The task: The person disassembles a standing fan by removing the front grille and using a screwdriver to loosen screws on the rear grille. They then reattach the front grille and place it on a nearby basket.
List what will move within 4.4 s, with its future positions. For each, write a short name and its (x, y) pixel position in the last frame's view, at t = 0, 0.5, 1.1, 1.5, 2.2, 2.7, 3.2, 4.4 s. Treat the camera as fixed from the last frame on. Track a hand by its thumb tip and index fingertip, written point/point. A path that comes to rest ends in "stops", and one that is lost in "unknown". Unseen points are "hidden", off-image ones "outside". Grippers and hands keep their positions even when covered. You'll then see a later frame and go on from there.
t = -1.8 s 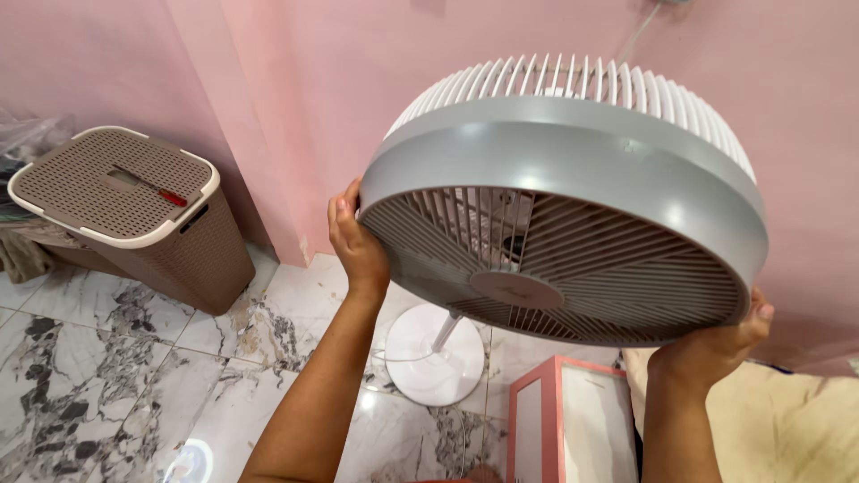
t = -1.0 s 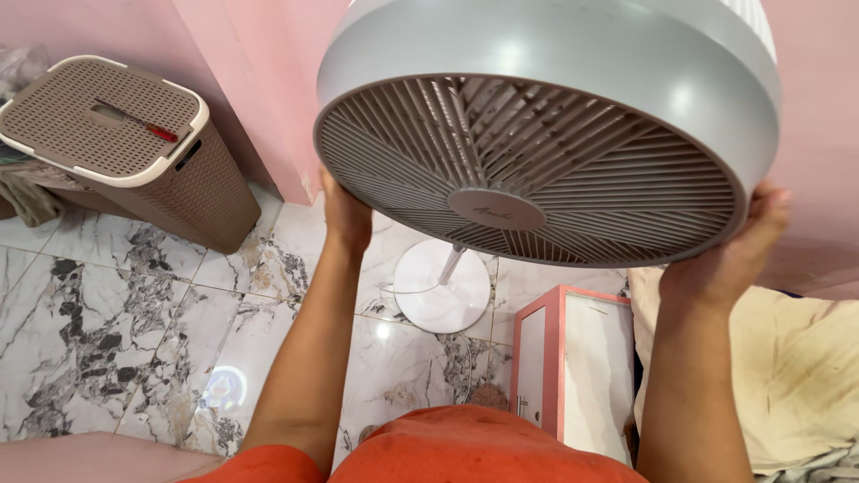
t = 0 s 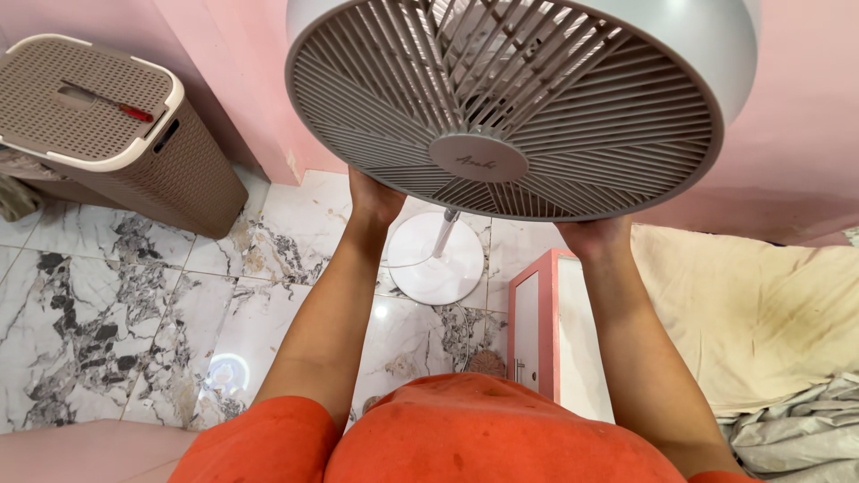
white standing fan with gray front grille: (507, 114) (472, 98) (450, 132) (441, 152) (433, 150) (439, 136) (442, 114) (508, 112)
left hand: (360, 141)/(387, 128) (394, 177)/(415, 164) (487, 177)/(499, 171) (465, 193)/(472, 187) (444, 208)/(441, 196) (442, 183)/(457, 168) (375, 188)/(407, 152) (311, 123)/(328, 106)
right hand: (604, 164)/(576, 156) (614, 169)/(590, 157) (633, 176)/(597, 170) (618, 181)/(588, 177) (607, 188)/(579, 175) (580, 238)/(594, 169) (538, 220)/(536, 208) (538, 217)/(528, 196)

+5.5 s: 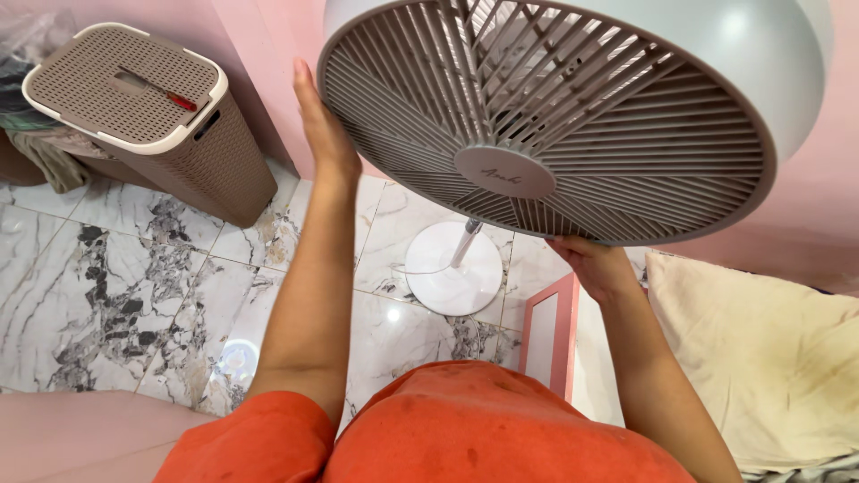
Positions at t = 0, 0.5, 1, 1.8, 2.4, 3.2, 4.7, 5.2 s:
white standing fan with gray front grille: (550, 121) (553, 114) (549, 126) (563, 122) (562, 72) (550, 45) (556, 59) (504, 95)
left hand: (292, 69)/(313, 54) (308, 61)/(350, 54) (307, 83)/(346, 71) (368, 112)/(348, 62) (386, 67)/(353, 25) (387, 56)/(366, 20) (344, 89)/(377, 87) (264, 193)/(289, 184)
right hand: (563, 238)/(561, 216) (598, 237)/(596, 213) (622, 229)/(650, 198) (628, 209)/(660, 173) (632, 154)/(662, 127) (637, 138)/(660, 120) (650, 159)/(590, 140) (458, 218)/(445, 231)

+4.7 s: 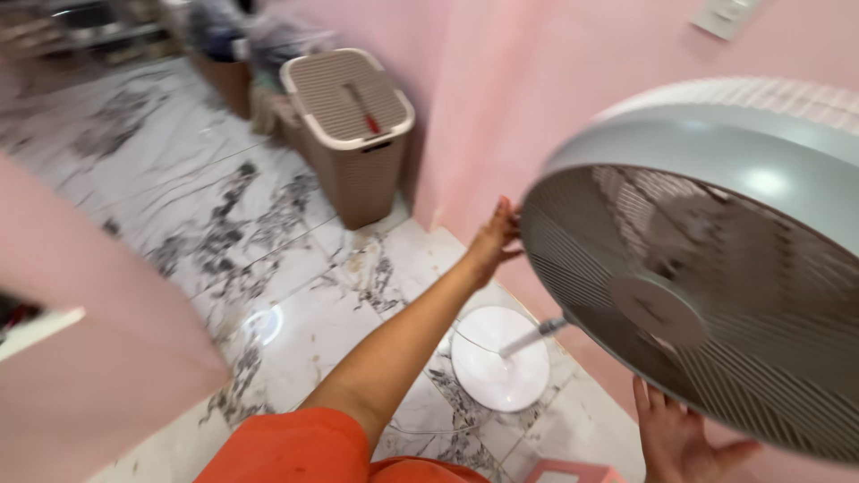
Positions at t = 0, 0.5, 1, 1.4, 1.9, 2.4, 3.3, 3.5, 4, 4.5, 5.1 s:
white standing fan with gray front grille: (698, 268) (629, 267) stops
red-handled screwdriver: (364, 109) (364, 109) (364, 109) (364, 109) (363, 103) (366, 112) (199, 175) (168, 223) (118, 406) outside outside
left hand: (501, 201)/(525, 208) (392, 237)/(412, 237) (241, 207)/(274, 210) (215, 175)/(246, 183) (239, 133)/(259, 146) (233, 120)/(251, 135) (157, 129)/(172, 132) (124, 186)/(139, 185) (46, 430)/(53, 408) outside outside
right hand: (759, 432)/(699, 366) (527, 346)/(508, 348) (398, 213)/(383, 215) (369, 148)/(360, 154) (361, 113)/(368, 113) (372, 133)/(377, 119) (258, 188)/(251, 189) (234, 227)/(228, 227) (157, 393)/(186, 398) outside outside

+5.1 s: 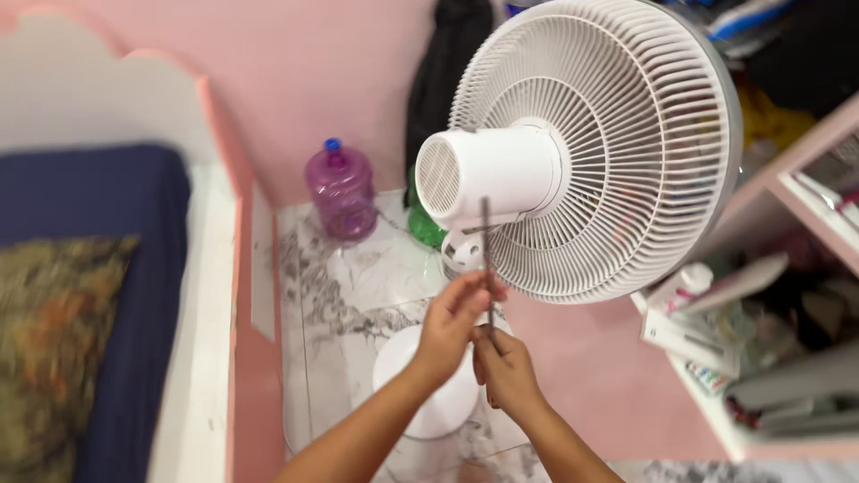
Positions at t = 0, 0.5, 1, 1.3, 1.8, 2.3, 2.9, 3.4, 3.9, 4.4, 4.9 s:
white standing fan with gray front grille: (570, 158) (570, 158) (551, 181) (556, 185) (586, 235) outside outside outside outside outside outside
red-handled screwdriver: (489, 295) (376, 226) (395, 194) (393, 192) (404, 187) (515, 328) outside outside outside outside outside
left hand: (480, 296)/(492, 282) (400, 217)/(415, 220) (437, 200)/(430, 174) (433, 202)/(435, 175) (437, 208)/(458, 190) (549, 366)/(566, 366) outside outside outside outside outside
right hand: (480, 338)/(468, 354) (457, 309)/(477, 294) (447, 283)/(455, 248) (442, 281)/(458, 256) (440, 298)/(469, 283) (518, 433)/(566, 451) outside outside outside outside outside

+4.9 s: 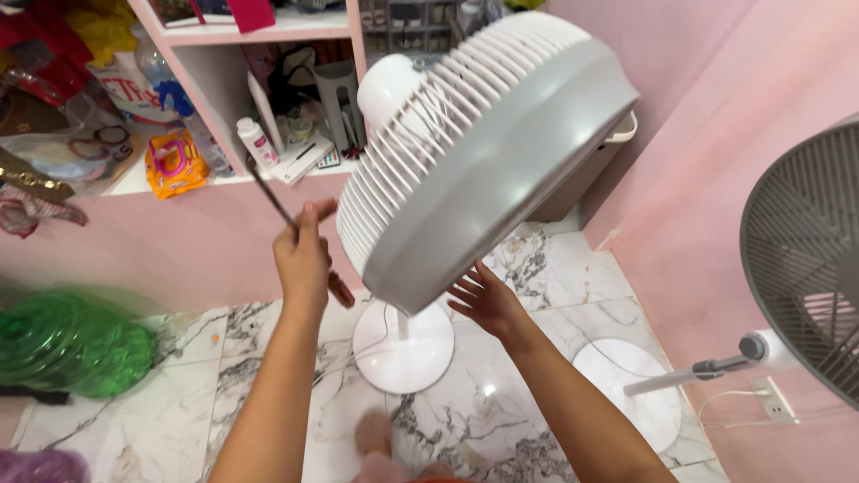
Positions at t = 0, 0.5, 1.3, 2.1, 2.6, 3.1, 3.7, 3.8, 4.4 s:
white standing fan with gray front grille: (476, 161) (494, 177) (481, 163) (432, 167) (400, 175) (404, 170) (402, 153) (403, 152) (397, 172)
red-handled screwdriver: (298, 233) (312, 246) (370, 278) (311, 302) (241, 278) (227, 290) (225, 247) (226, 245) (217, 250)
left hand: (307, 206)/(333, 206) (317, 216)/(346, 215) (370, 250)/(358, 232) (242, 250)/(247, 234) (216, 241)/(207, 221) (201, 248)/(202, 229) (226, 212)/(221, 194) (228, 208)/(220, 187) (216, 224)/(215, 205)
right hand: (480, 261)/(461, 268) (572, 182)/(555, 172) (610, 102)/(578, 97) (586, 145)/(565, 132) (547, 182)/(536, 159) (574, 145)/(545, 133) (573, 108)/(536, 95) (572, 108)/(537, 95) (553, 149)/(550, 118)

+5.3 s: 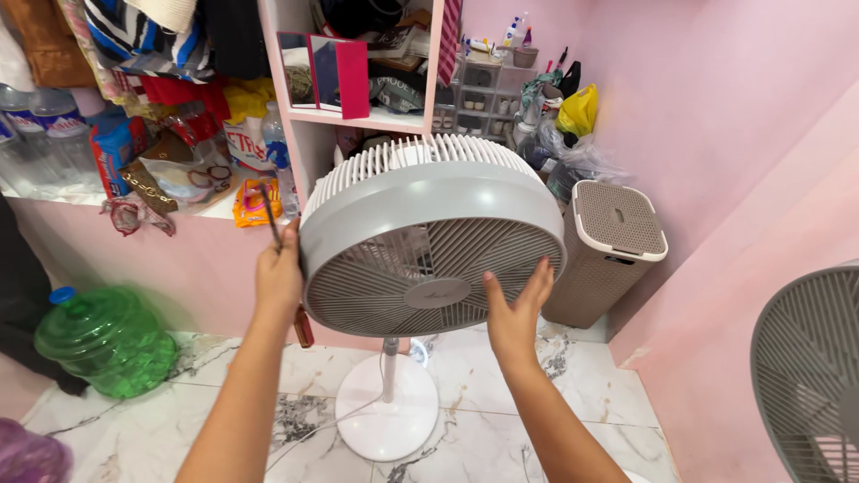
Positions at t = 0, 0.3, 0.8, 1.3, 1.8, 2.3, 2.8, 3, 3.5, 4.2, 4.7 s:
white standing fan with gray front grille: (432, 239) (432, 228) (432, 228) (432, 228) (438, 236) (432, 232) (515, 230) (520, 226) (556, 262) (536, 237) (434, 197)
red-handled screwdriver: (283, 262) (222, 256) (233, 227) (315, 240) (316, 230) (320, 242) (404, 286) (478, 245) (496, 282) (493, 282) (499, 233)
left hand: (290, 230)/(300, 224) (230, 229)/(255, 216) (233, 198)/(293, 211) (226, 168)/(279, 180) (357, 180)/(373, 172) (414, 139)/(422, 141) (450, 156)/(446, 168) (443, 158)/(447, 164) (461, 197)/(474, 214) (433, 216)/(446, 221) (357, 230)/(370, 234)
right hand: (488, 275)/(546, 260) (466, 313)/(504, 270) (255, 312)/(280, 269) (270, 290)/(290, 272) (280, 278)/(309, 251) (285, 280)/(309, 254) (406, 272)/(434, 259) (440, 261)/(466, 254) (447, 323)/(472, 312) (448, 303)/(470, 284) (430, 248)/(474, 239)

